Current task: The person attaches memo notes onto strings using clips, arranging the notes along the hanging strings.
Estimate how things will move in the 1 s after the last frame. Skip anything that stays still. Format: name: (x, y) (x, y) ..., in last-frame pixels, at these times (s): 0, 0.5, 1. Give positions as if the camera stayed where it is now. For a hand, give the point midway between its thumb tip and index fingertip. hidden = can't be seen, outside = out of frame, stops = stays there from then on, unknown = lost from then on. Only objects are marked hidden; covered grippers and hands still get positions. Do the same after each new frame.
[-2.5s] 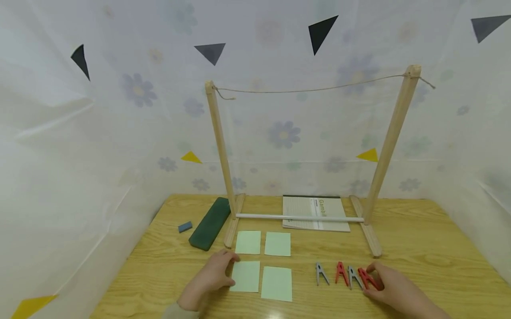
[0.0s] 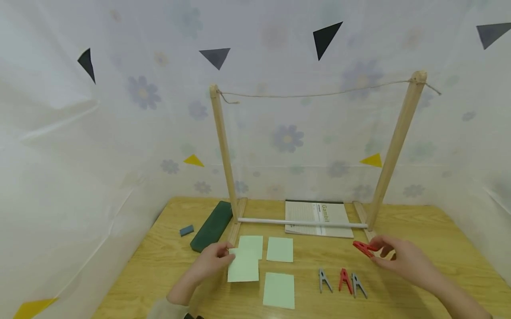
light green memo note: (244, 265) (244, 245) (242, 230)
red clothespin: (365, 249) (356, 222) (350, 203)
left hand: (239, 253) (237, 236) (235, 222)
right hand: (371, 255) (363, 224) (357, 202)

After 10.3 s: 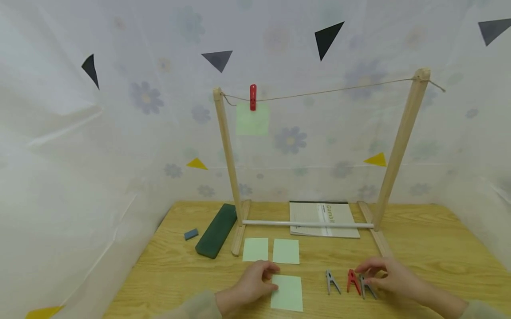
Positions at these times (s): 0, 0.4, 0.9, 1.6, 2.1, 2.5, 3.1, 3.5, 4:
light green memo note: (287, 292) (287, 293) (286, 292) (286, 291) (285, 293) (285, 285) (291, 265) (296, 240) (299, 219)
gray clothespin: (367, 286) (365, 284) (366, 286) (368, 288) (370, 287) (371, 278) (361, 254) (347, 233) (343, 207)
left hand: (281, 280) (282, 284) (282, 285) (281, 287) (279, 282) (279, 276) (286, 254) (290, 231) (293, 210)
right hand: (362, 277) (364, 285) (367, 291) (369, 296) (370, 294) (372, 279) (363, 252) (352, 231) (347, 203)

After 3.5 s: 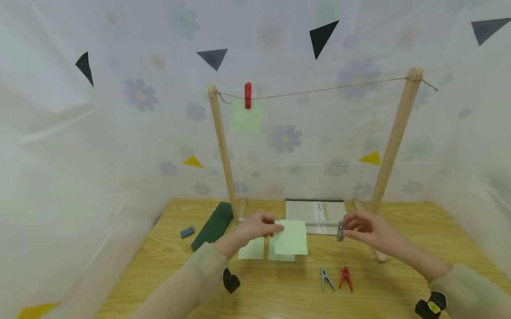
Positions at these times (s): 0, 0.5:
light green memo note: (291, 237) (293, 217)
gray clothespin: (341, 230) (337, 205)
left hand: (285, 229) (288, 208)
right hand: (345, 229) (341, 202)

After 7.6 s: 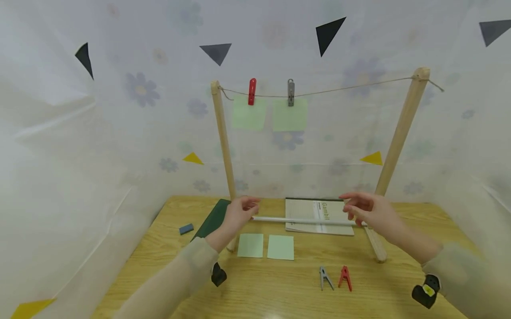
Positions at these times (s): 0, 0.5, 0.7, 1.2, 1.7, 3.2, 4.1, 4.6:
left hand: (263, 204) (264, 223) (264, 229) (272, 238) (273, 239) (275, 243) stops
right hand: (344, 203) (348, 229) (348, 239) (349, 261) (348, 272) (348, 287) (349, 286) (350, 280)

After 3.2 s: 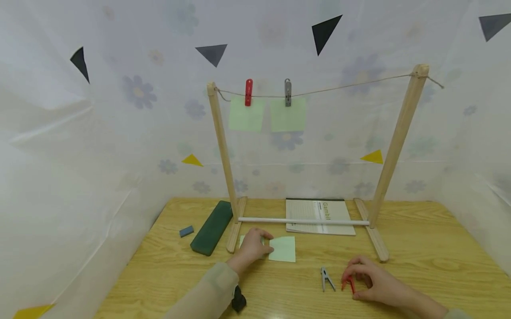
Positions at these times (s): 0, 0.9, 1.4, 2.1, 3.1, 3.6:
light green memo note: (282, 249) (282, 251) (284, 253) (288, 251) (302, 223) (310, 205)
red clothespin: (349, 283) (351, 281) (351, 279) (353, 263) (358, 213) (357, 184)
left hand: (276, 245) (277, 246) (278, 245) (281, 239) (294, 212) (301, 193)
right hand: (350, 288) (351, 288) (351, 281) (355, 264) (361, 211) (359, 183)

